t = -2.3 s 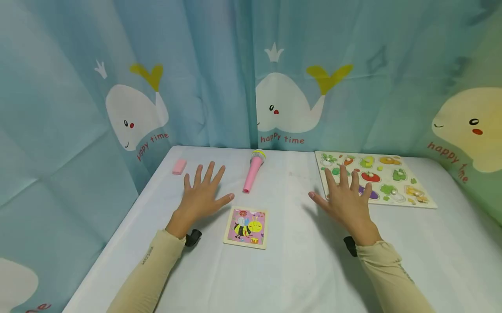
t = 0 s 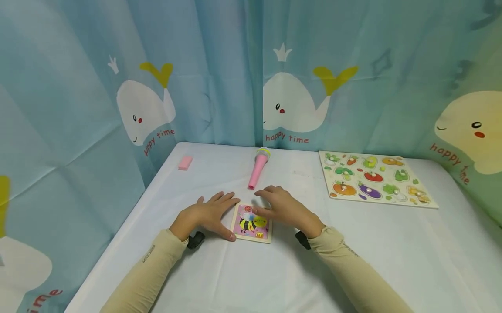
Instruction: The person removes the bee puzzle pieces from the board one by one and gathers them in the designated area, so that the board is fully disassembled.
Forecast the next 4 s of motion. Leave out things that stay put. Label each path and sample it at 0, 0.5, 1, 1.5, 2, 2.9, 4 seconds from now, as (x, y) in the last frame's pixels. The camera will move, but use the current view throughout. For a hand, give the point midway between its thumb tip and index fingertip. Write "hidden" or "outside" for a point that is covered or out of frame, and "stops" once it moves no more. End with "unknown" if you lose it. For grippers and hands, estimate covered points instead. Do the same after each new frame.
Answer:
pink corner puzzle piece with red mark: (244, 210) (244, 210) (244, 210) (245, 208) (245, 208) (244, 207) (277, 201)
right hand: (265, 204) (253, 215) (252, 216) (252, 215) (250, 211) (254, 206) (290, 198)

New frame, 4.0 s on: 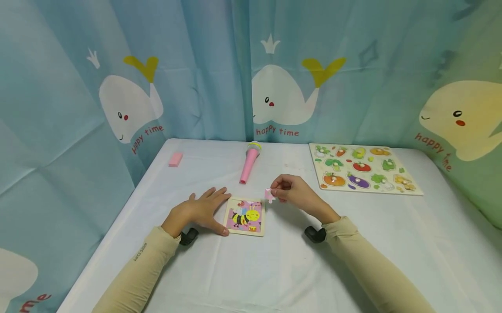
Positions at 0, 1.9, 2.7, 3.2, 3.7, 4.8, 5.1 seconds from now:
pink corner puzzle piece with red mark: (269, 195) (324, 193) hidden hidden (325, 195) stops
right hand: (281, 192) (337, 191) (320, 185) (286, 182) (267, 184) (249, 204) (247, 206)

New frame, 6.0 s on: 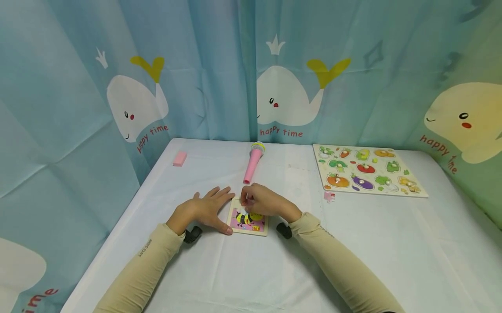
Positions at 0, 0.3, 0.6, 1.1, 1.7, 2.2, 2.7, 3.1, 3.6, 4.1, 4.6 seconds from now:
pink edge puzzle piece with red tab: (246, 203) (247, 203) (247, 204) (249, 201) (262, 198) (284, 196) (304, 195) (317, 194) (332, 190) (344, 196) (345, 197)
right hand: (254, 206) (256, 203) (257, 201) (260, 200) (277, 197) (298, 196) (318, 195) (331, 193) (346, 188) (358, 192) (358, 194)

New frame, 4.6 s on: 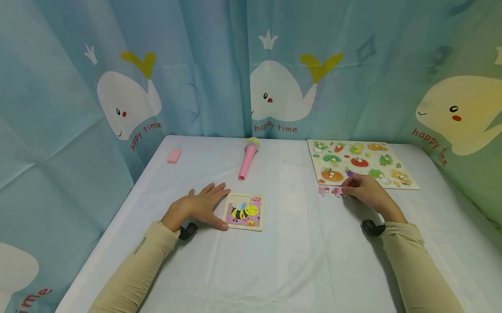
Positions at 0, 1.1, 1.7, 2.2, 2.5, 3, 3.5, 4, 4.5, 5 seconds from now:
right hand: (352, 188) (333, 182) (299, 183) (272, 196) (265, 199) (261, 204) (262, 206) (262, 205) (264, 198) (272, 192)

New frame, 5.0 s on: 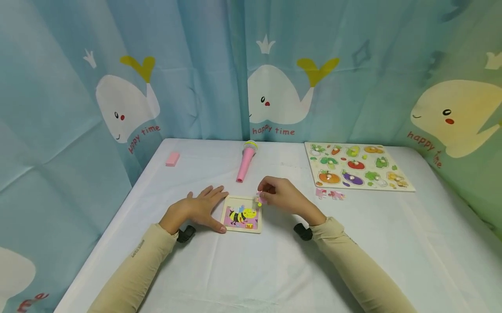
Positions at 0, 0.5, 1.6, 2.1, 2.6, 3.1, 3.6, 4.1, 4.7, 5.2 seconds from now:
pink corner puzzle piece with yellow tab: (259, 199) (281, 191) (321, 184) (336, 181) (353, 186) (355, 193) (355, 194) (355, 195) hidden hidden
right hand: (270, 194) (290, 188) (329, 179) (344, 177) (359, 181) (363, 188) (364, 190) (362, 188) (346, 181) (325, 181)

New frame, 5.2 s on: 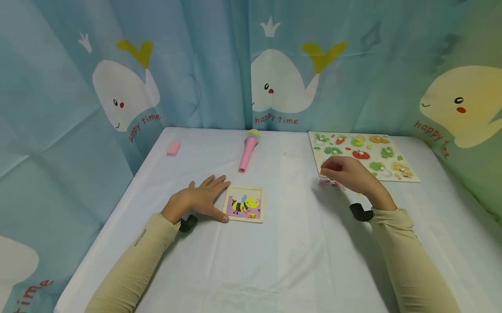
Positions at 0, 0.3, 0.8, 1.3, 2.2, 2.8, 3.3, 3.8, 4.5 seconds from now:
right hand: (330, 172) (315, 172) (283, 181) (259, 192) (244, 204) (244, 202) stops

